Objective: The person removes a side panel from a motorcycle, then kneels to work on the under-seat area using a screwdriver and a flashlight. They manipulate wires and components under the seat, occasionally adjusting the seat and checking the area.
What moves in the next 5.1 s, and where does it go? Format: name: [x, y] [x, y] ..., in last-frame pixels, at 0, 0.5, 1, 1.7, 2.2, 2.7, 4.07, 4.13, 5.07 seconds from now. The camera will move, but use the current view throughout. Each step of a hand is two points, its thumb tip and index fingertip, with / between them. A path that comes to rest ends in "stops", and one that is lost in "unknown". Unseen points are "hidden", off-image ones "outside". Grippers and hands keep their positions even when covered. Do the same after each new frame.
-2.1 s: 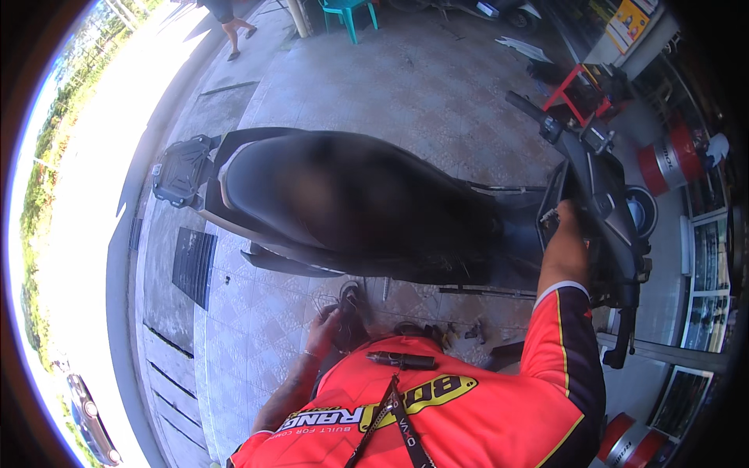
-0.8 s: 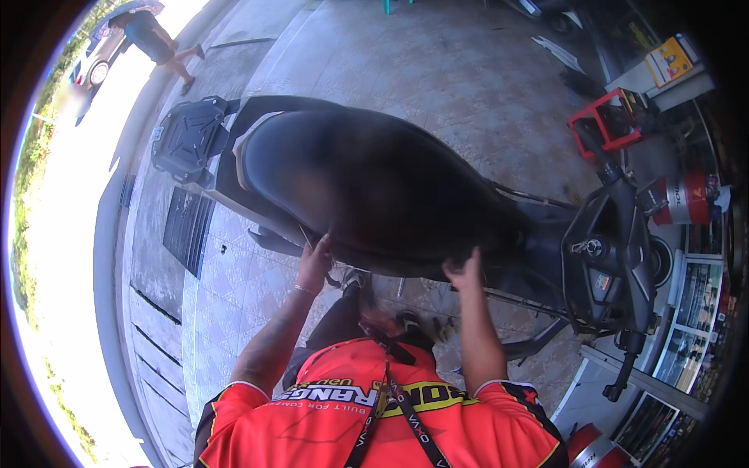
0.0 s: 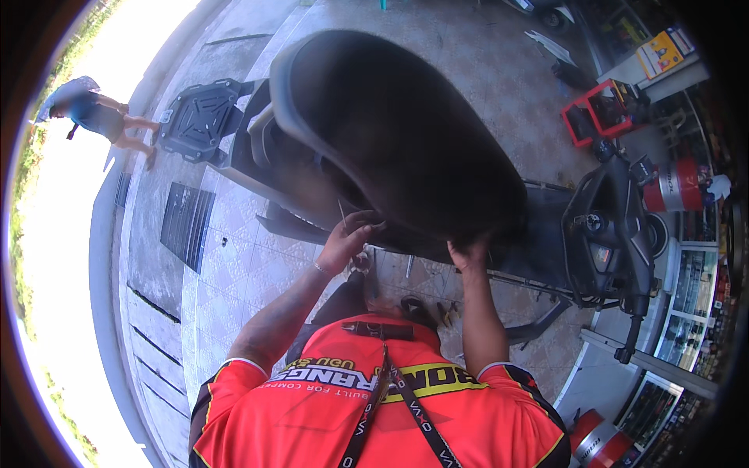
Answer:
black scooter seat: [404, 135] [524, 125] [555, 136] [536, 208] stops
green-handled screwdriver: [344, 219] [362, 226] [357, 234] [356, 242] [402, 277] [400, 301] [389, 273] [387, 272] [406, 274]
left hand: [368, 225]/[373, 215] [383, 237]/[388, 233] [376, 242]/[379, 239] [375, 253]/[381, 255] [402, 283]/[405, 283] [412, 310]/[412, 306] [398, 275]/[391, 262] [394, 275]/[389, 261] [374, 270]/[373, 265]
right hand: [490, 225]/[467, 219] [518, 230]/[508, 226] [511, 244]/[496, 238] [383, 255]/[380, 256] [419, 283]/[413, 284] [395, 320]/[404, 310] [428, 281]/[429, 275] [413, 286]/[411, 281] [392, 283]/[387, 278]

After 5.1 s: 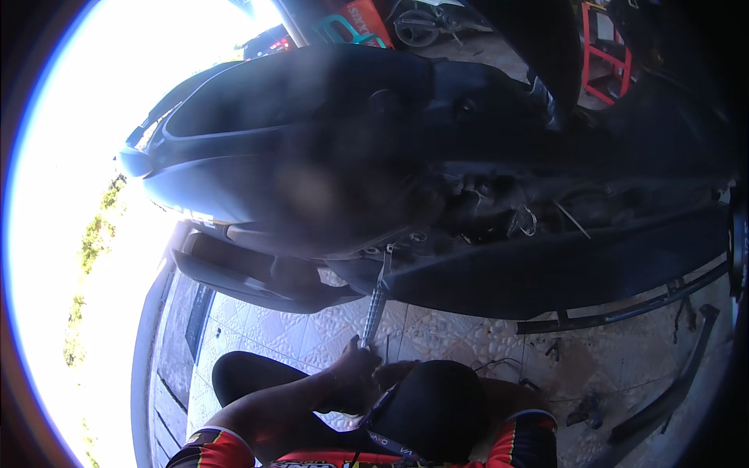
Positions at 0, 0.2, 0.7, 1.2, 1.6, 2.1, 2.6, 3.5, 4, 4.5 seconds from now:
green-handled screwdriver: [401, 360] [403, 358] [301, 48] hidden hidden hidden hidden hidden hidden [332, 432]
left hand: [373, 365]/[375, 358] [384, 358]/[377, 334] [413, 365]/[390, 331] [405, 370]/[378, 335] [395, 373]/[367, 340] [392, 376]/[364, 342] [390, 376]/[363, 342] [390, 379]/[361, 343] [387, 383]/[360, 347] [380, 386]/[361, 347]
right hand: [396, 384]/[387, 375] [402, 364]/[394, 341] unknown

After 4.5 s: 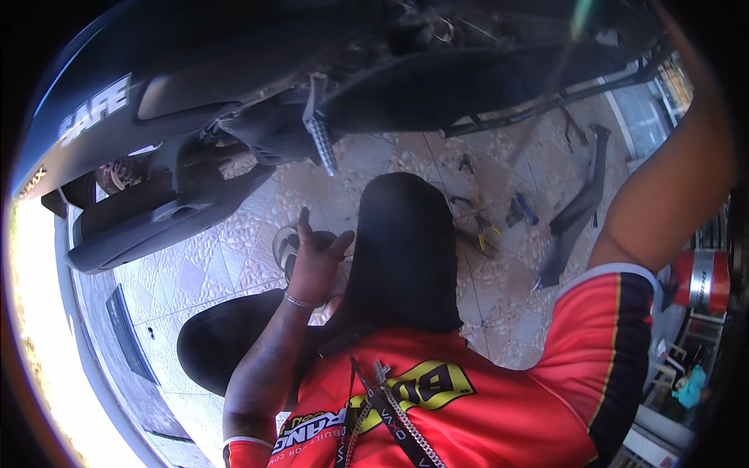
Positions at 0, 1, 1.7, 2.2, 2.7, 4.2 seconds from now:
green-handled screwdriver: [559, 58] [490, 312] [490, 312] [490, 312] hidden hidden
left hand: [348, 238]/[302, 216] [369, 251]/[372, 250] [322, 371]/[319, 321] [489, 408]/[492, 360] unknown

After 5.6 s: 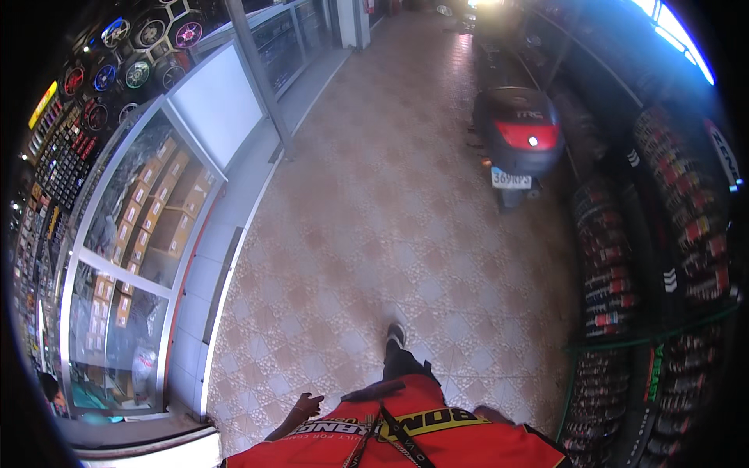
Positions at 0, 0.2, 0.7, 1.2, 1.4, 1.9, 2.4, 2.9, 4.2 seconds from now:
left hand: [324, 402]/[313, 395] [330, 323]/[321, 314] [340, 195]/[330, 201] [352, 120]/[345, 124] [361, 95]/[352, 101] [369, 63]/[362, 69] [385, 41]/[379, 45] [397, 29]/[393, 33] [421, 14]/[418, 18]
right hand: [467, 404]/[468, 407] [449, 236]/[452, 237] [457, 201]/[460, 208] [431, 99]/[435, 104] [423, 50]/[426, 54] [434, 85]/[438, 91] [421, 18]/[423, 20] [435, 37]/[439, 41] [455, 24]/[457, 27]

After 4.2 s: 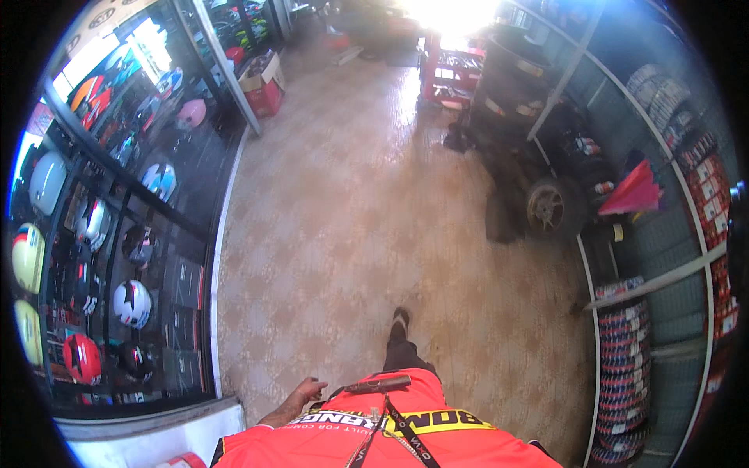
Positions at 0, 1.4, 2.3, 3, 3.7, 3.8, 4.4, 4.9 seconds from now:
left hand: [328, 384]/[320, 379] [385, 115]/[375, 120] [395, 81]/[385, 87] [409, 72]/[395, 73] [407, 77]/[391, 77] [408, 76]/[393, 74] [402, 75]/[386, 72] [402, 76]/[388, 76]
right hand: [464, 411]/[467, 413] [468, 88]/[472, 92] [448, 80]/[451, 85] [450, 77]/[453, 80] [442, 68]/[445, 71] [439, 70]/[443, 74] [447, 67]/[450, 68] [439, 66]/[444, 70]

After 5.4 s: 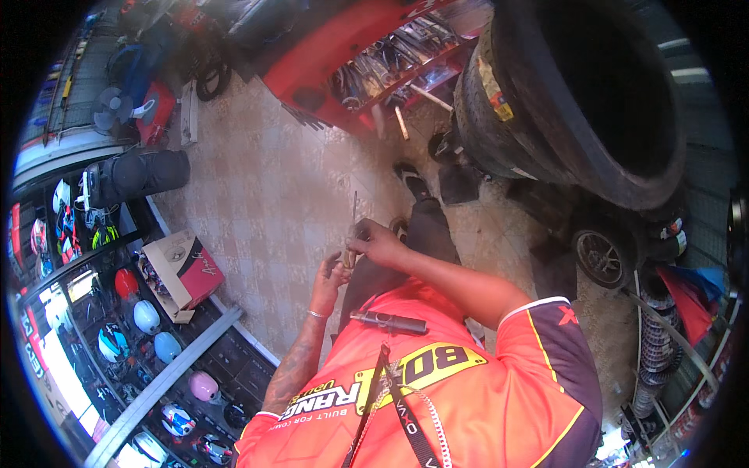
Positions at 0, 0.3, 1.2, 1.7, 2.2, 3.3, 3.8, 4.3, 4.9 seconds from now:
yellow-and-black-handled screwdriver: [352, 234] [358, 259] [464, 307] [476, 315] [452, 312] [517, 424] outside outside outside
left hand: [341, 265]/[337, 255] [354, 288]/[354, 281] [455, 332]/[449, 326] [455, 332]/[452, 325] [427, 322]/[427, 318] [516, 421]/[519, 415] [534, 419]/[539, 410] [538, 444]/[546, 434] [531, 457]/[537, 450]
right hand: [347, 242]/[355, 235] [354, 271]/[362, 262] [496, 277]/[492, 278] [513, 295]/[513, 296] [499, 305]/[491, 304] [511, 430]/[515, 426] outside outside outside

